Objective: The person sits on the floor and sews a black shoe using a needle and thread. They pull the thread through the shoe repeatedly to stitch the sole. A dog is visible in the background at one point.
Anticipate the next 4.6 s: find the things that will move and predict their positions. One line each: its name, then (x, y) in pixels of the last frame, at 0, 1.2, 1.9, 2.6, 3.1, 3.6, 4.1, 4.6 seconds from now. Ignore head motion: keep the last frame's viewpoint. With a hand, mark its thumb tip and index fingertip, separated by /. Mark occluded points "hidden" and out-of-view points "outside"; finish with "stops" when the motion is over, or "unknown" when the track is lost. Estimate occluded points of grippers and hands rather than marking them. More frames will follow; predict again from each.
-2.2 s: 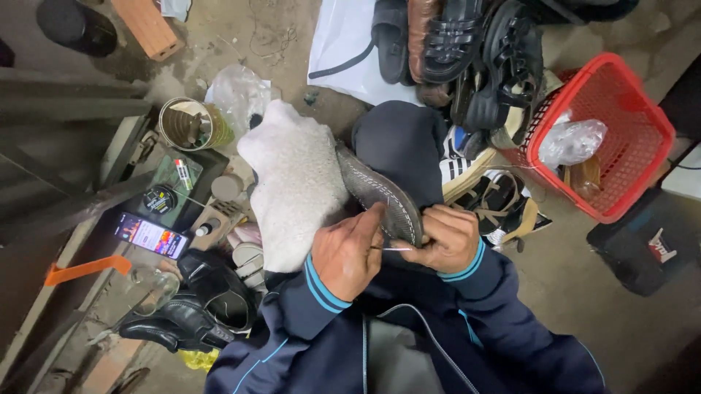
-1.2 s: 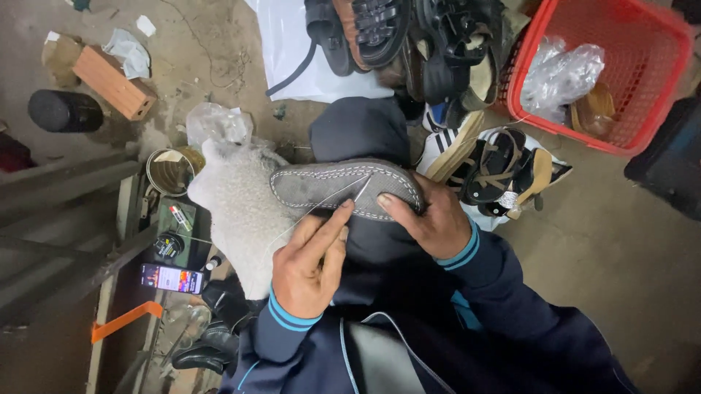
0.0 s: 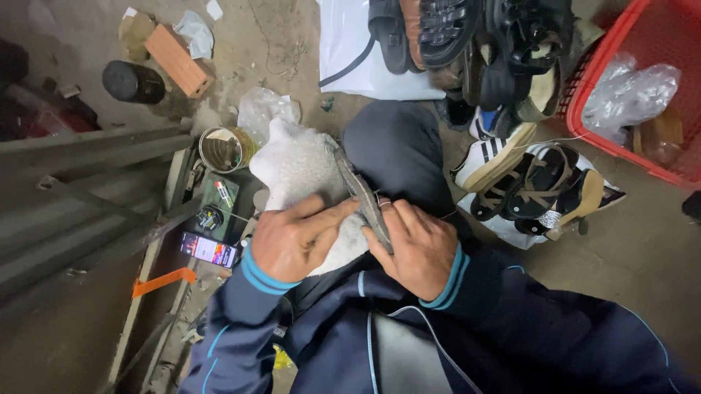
dark stitched shoe sole: (361, 195) (339, 210) (344, 209) (338, 215) (338, 215) (346, 208) (373, 189) (388, 181)
stitching awl needle: (356, 201) (343, 201) (347, 199) (292, 228) (291, 245) (329, 221) (342, 260) (367, 223)
white thread: hidden (364, 211) (359, 198) (324, 213) (375, 223) (346, 201) (368, 212) (379, 196)
left hand: (327, 217)/(354, 207) (328, 209)/(327, 216) (335, 210)/(331, 216) (312, 233)/(280, 242) (310, 231)/(309, 243) (343, 222)/(341, 214) (357, 256)/(348, 254) (350, 217)/(350, 208)
right hand: (368, 226)/(384, 206) (388, 216)/(376, 215) (373, 206)/(354, 189) (368, 211)/(351, 185) (384, 252)/(371, 257) (353, 241)/(355, 195) (398, 213)/(396, 187) (420, 200)/(416, 186)

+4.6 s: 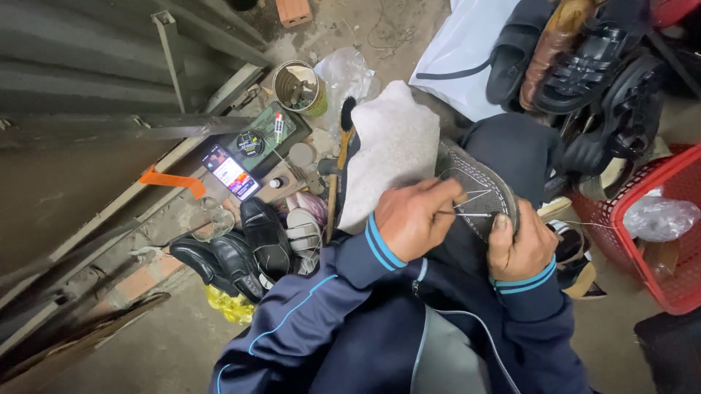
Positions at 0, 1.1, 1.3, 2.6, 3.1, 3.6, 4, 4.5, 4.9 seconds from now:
dark stitched shoe sole: (478, 188) (484, 189) (486, 191) (476, 191) (478, 191) (474, 193) (472, 195) (476, 197) (499, 201)
stitching awl needle: (469, 214) (436, 210) (344, 221) (476, 245) (487, 247) (480, 244) (460, 243) (466, 241) (455, 198)
white thread: (473, 197) (474, 199) (442, 203) (478, 204) (545, 206) (541, 210) (606, 220) (606, 220) (499, 197)
left hand: (452, 202)/(459, 194) (427, 221)/(422, 223) (338, 231)/(346, 237) (477, 227)/(478, 223) (467, 232)/(465, 242) (466, 230)/(481, 210) (462, 230)/(478, 218) (467, 230)/(481, 213) (448, 213)/(463, 191)
right hand: (509, 217)/(501, 205) (520, 217)/(515, 205) (525, 220)/(517, 208) (484, 228)/(503, 209) (608, 210)/(624, 203) (517, 217)/(509, 219) (481, 265)/(516, 207) (472, 245)/(501, 258) (527, 229)/(537, 232)

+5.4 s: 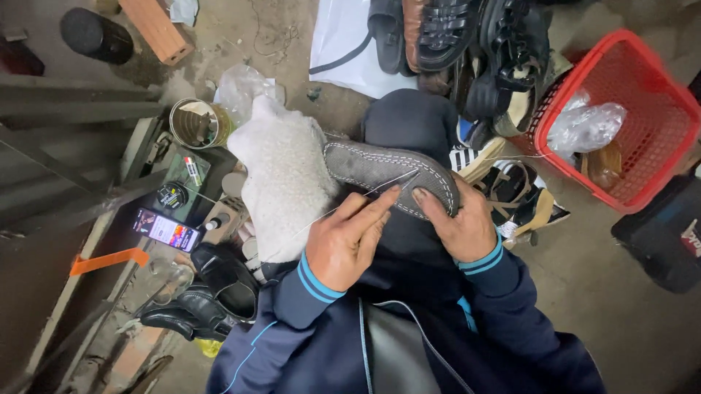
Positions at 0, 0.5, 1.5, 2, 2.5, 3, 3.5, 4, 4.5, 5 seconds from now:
dark stitched shoe sole: (391, 175) (390, 176) (335, 196) (335, 200) (339, 198) (339, 200) (339, 200) (352, 193) (365, 187) (376, 178)
stitching awl needle: (403, 184) (405, 183) (332, 184) (333, 189) (336, 192) (263, 214) (270, 233) (326, 240) (346, 204) (351, 228)
white thread: (383, 184) (384, 184) (368, 194) (353, 202) (355, 191) (315, 194) (360, 218) (344, 205) (357, 196) (373, 197)
left hand: (383, 215)/(397, 196) (385, 211)/(400, 193) (303, 198)/(325, 186) (318, 195)/(319, 199) (325, 195)/(320, 206) (286, 216)/(253, 231) (293, 214)/(294, 222) (350, 241)/(349, 235) (349, 200)/(341, 183) (364, 229)/(363, 224)
right hand: (420, 191)/(422, 175) (415, 191)/(422, 175) (396, 183)/(404, 186) (372, 226)/(365, 223) (367, 200)/(354, 178) (371, 199)/(358, 188) (375, 271)/(371, 257) (360, 219)/(369, 178) (381, 212)/(387, 188) (406, 201)/(410, 192)

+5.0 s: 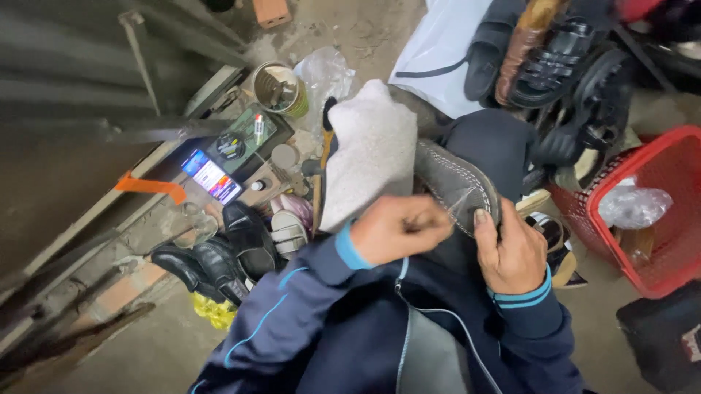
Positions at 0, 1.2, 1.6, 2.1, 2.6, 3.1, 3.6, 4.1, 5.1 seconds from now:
dark stitched shoe sole: (458, 186) (465, 192) (459, 189) (449, 190) (457, 189) (459, 190) (460, 194) (466, 191) (473, 190)
stitching awl needle: (427, 223) (438, 218) (425, 212) (442, 208) (449, 206) (451, 208) (453, 211) (436, 178) (505, 196)
white thread: (460, 200) (458, 193) (440, 195) (503, 199) (602, 216) (602, 216) (602, 216) (463, 191) (481, 193)
left hand: (442, 228)/(441, 223) (440, 215)/(438, 183) (427, 216)/(433, 195) (436, 218)/(440, 200) (445, 217)/(450, 196) (447, 214)/(455, 196) (449, 219)/(458, 201) (422, 207)/(437, 175) (475, 216)/(496, 204)
right hand: (484, 215)/(486, 208) (481, 215)/(493, 189) (468, 217)/(478, 191) (557, 205)/(547, 212) (461, 244)/(493, 196) (460, 237)/(485, 232) (465, 244)/(483, 231) (489, 216)/(494, 216) (505, 209)/(502, 210)

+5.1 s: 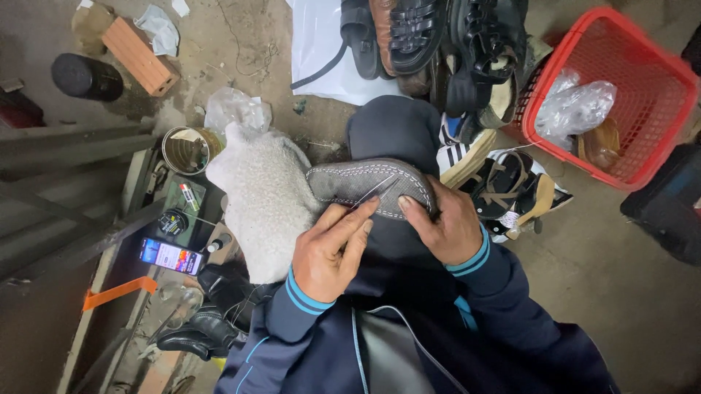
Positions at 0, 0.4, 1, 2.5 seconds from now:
dark stitched shoe sole: (371, 186) (372, 187) (371, 189) (329, 218)
stitching awl needle: (383, 192) (384, 193) (378, 196) (322, 216)
white thread: (370, 192) (371, 193) (367, 193) (386, 193)
left hand: (364, 222)/(377, 203) (365, 222)/(379, 203) (353, 224)/(371, 208) (311, 228)/(315, 227)
right hand: (403, 196)/(407, 193) (401, 197)/(406, 191) (396, 206)/(407, 198) (374, 233)/(361, 220)

